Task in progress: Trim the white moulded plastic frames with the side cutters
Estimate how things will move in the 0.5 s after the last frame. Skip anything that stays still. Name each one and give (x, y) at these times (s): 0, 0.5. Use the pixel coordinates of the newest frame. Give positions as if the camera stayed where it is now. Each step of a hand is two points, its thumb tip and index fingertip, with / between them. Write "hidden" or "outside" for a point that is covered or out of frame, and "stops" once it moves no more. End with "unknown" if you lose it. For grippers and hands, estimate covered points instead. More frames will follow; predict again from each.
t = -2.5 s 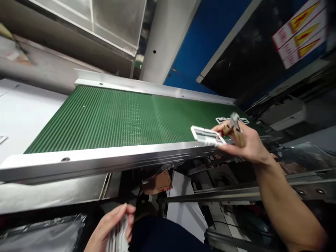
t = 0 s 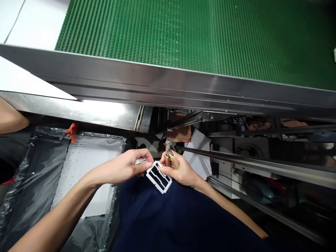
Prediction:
left hand: (153, 165)/(152, 169) (152, 161)/(157, 163)

